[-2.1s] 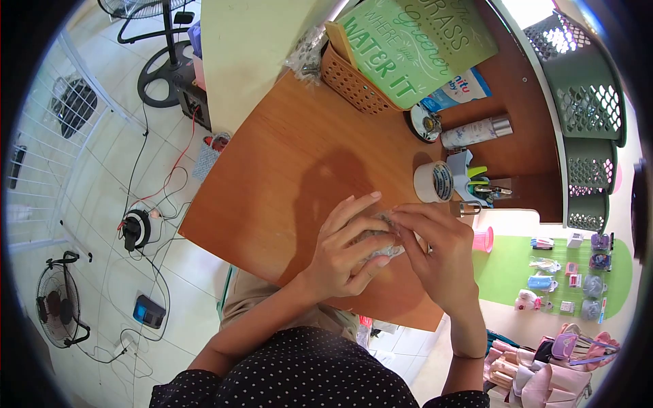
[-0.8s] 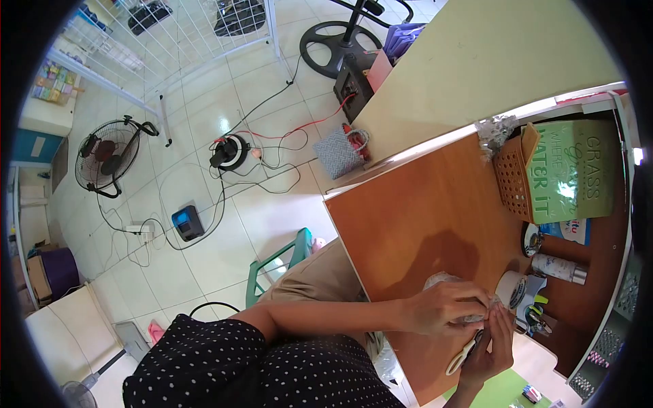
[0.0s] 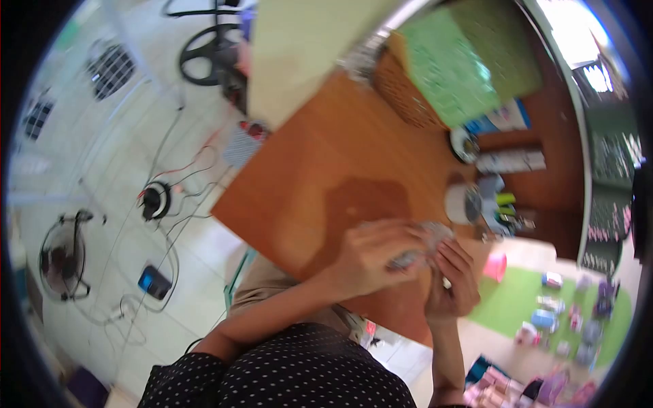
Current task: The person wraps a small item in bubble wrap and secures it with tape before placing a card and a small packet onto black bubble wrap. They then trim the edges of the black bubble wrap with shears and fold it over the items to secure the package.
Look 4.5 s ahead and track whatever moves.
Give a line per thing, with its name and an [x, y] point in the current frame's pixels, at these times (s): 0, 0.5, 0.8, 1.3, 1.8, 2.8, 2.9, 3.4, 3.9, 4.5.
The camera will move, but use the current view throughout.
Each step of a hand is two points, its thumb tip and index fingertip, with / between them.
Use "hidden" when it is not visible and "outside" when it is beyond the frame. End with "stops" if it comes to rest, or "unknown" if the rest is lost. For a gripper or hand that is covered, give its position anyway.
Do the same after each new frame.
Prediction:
small item in clear bubble wrap: [416, 247] [423, 239] [427, 242] [426, 241] [425, 249] [429, 250] [437, 266] [476, 236] [443, 210] [420, 215]
left hand: [416, 257]/[418, 245] [416, 242]/[416, 234] [417, 242]/[417, 235] [414, 242]/[416, 234] [419, 240]/[416, 233] [404, 244]/[452, 210] [405, 260]/[452, 242] [457, 194]/[461, 186] [452, 172]/[453, 156] [419, 177]/[426, 170]
right hand: [432, 261]/[436, 253] [422, 284]/[424, 269] [419, 275]/[428, 262] [417, 263]/[430, 252] [436, 243]/[438, 226] [442, 246]/[436, 214] [448, 246]/[432, 217] [467, 248]/[469, 221] [458, 185]/[447, 180] [439, 198]/[437, 181]

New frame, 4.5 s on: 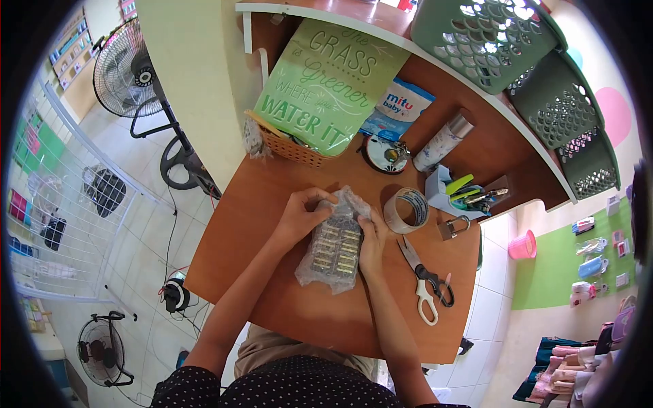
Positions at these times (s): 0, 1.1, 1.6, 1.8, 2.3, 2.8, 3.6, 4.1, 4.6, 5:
small item in clear bubble wrap: [336, 245] [333, 253] [332, 258] [332, 264] [332, 261] [334, 254] [336, 242] stops
large crumpled wad of clear tape: [254, 140] [254, 140] [254, 140] [254, 140] [252, 146] [254, 158] stops
small crumpled wad of clear tape: hidden hidden hidden hidden hidden hidden hidden [303, 191] [303, 199] [317, 239]
left hand: [329, 211]/[336, 202] [336, 212]/[335, 209] [337, 213]/[331, 210] [339, 217]/[330, 205] [336, 216]/[328, 207] [335, 214]/[328, 209] [286, 184]/[294, 172] [309, 182]/[309, 166] [292, 192]/[293, 183] [319, 235]/[315, 227]
right hand: [359, 221]/[352, 207] [351, 229]/[345, 225] [316, 185]/[313, 180] [260, 178]/[269, 174] [281, 171]/[285, 172] [320, 180]/[325, 177] [323, 187]/[327, 185] [323, 186]/[326, 169] [333, 199]/[353, 165] [342, 224]/[341, 223]

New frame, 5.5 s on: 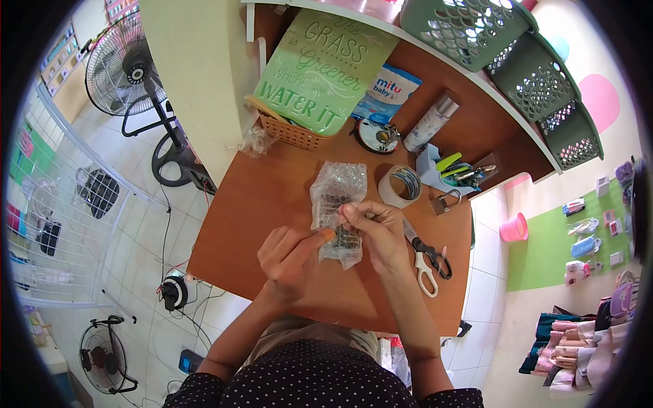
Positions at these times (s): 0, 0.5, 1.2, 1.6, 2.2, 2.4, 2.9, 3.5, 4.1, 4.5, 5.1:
small item in clear bubble wrap: [339, 212] [339, 212] [339, 212] [337, 214] [334, 229] [332, 231] [332, 236] [334, 240] stops
small crumpled wad of clear tape: [326, 237] [297, 228] [275, 190] [264, 170] stops
strip of clear tape: [345, 213] [424, 210] [418, 228] [405, 229] [384, 230] [381, 234] [378, 227] [369, 215] [355, 191] stops
left hand: [314, 240]/[327, 233] [291, 211]/[287, 199] [282, 169]/[283, 156] [322, 183]/[325, 179] [335, 194]/[339, 187] [336, 201]/[330, 174] [333, 200]/[336, 197] [336, 203]/[335, 193] [339, 208]/[348, 182] [335, 205]/[348, 184] [336, 205]/[346, 189]
right hand: [347, 209]/[343, 209] [410, 199]/[404, 200] [404, 213]/[392, 213] [395, 182]/[366, 186] [372, 202]/[356, 201] [363, 211]/[355, 201] [365, 203]/[345, 201] [357, 200]/[358, 197] [359, 181]/[359, 177] [356, 175]/[357, 174] [361, 173]/[356, 178]

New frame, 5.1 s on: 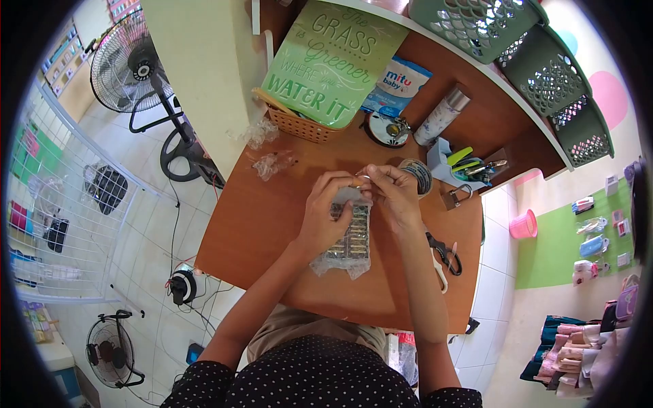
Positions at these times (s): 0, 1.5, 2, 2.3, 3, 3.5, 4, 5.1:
strip of clear tape: [363, 182] [372, 196] [375, 200] [376, 201] [418, 194] [409, 175] [408, 185] [398, 193]
left hand: [346, 199]/[356, 182] [358, 203]/[356, 181] [358, 207]/[350, 171] [354, 214]/[347, 183] [280, 154]/[280, 137] [310, 173]/[309, 156] [337, 201]/[339, 192] [344, 207]/[317, 182]
right hand: [371, 167]/[366, 171] [402, 180]/[383, 185] [402, 181]/[382, 187] [403, 180]/[382, 187] [433, 188]/[414, 190] [424, 174]/[390, 174] [417, 195]/[386, 175] [405, 196]/[388, 181]

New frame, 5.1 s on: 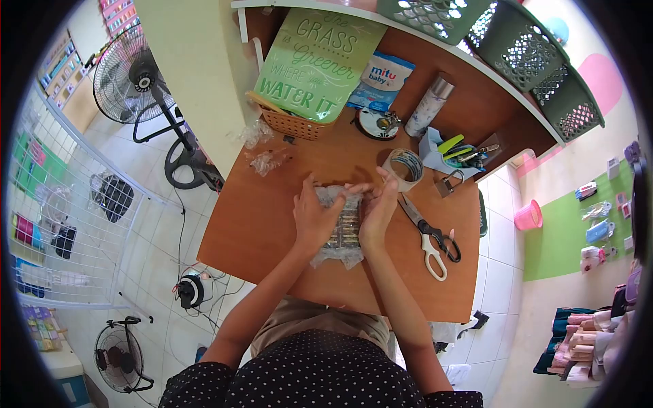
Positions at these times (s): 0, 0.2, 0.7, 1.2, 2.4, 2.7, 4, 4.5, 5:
small item in clear bubble wrap: [341, 226] [340, 227] [335, 226] [347, 225] [356, 253] [356, 254] [358, 259] [358, 256] [351, 255]
strip of clear tape: [386, 178] [375, 179] [360, 179] [367, 184] [361, 215] [354, 206] [354, 230] [365, 218] [365, 220]
left hand: [337, 197]/[310, 175] [339, 199]/[312, 180] [339, 202]/[319, 185] [347, 209]/[337, 187] [364, 267]/[366, 265] [365, 268]/[366, 268] [366, 269]/[368, 270] [364, 271]/[367, 271] [374, 271]/[359, 261]
right hand: [392, 181]/[376, 168] [380, 181]/[403, 182] [355, 179]/[347, 182] [378, 181]/[363, 183] [359, 200]/[359, 208] [359, 192]/[360, 197] [369, 243]/[359, 232] [379, 209]/[373, 211] [363, 207]/[361, 205]

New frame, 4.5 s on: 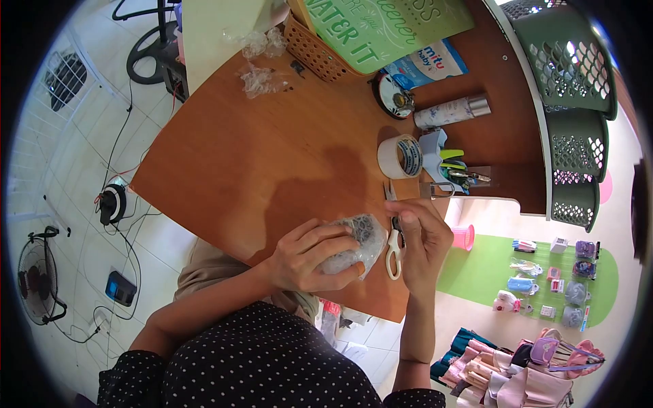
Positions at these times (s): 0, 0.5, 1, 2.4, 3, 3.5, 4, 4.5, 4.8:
small item in clear bubble wrap: [349, 246] [346, 246] [343, 251] [356, 265] [357, 260] [358, 249] stops
strip of clear tape: [380, 209] [375, 210] [375, 237] [375, 287] [376, 279] [375, 267] [370, 274] [358, 275] [362, 267]
left hand: [346, 262]/[357, 268] [363, 269]/[358, 258] [362, 256]/[360, 246] [356, 288]/[367, 288] [365, 281]/[365, 273] [360, 261]/[362, 248] [355, 261]/[364, 241] [354, 268]/[361, 248] [365, 257]/[364, 243]
right hand: [404, 210]/[389, 204] [380, 196]/[375, 189] [382, 219]/[382, 210] [390, 290]/[381, 278] [390, 287]/[380, 277] [387, 265]/[384, 257] [380, 268]/[378, 264] [364, 264]/[366, 262] [365, 260]/[370, 254]

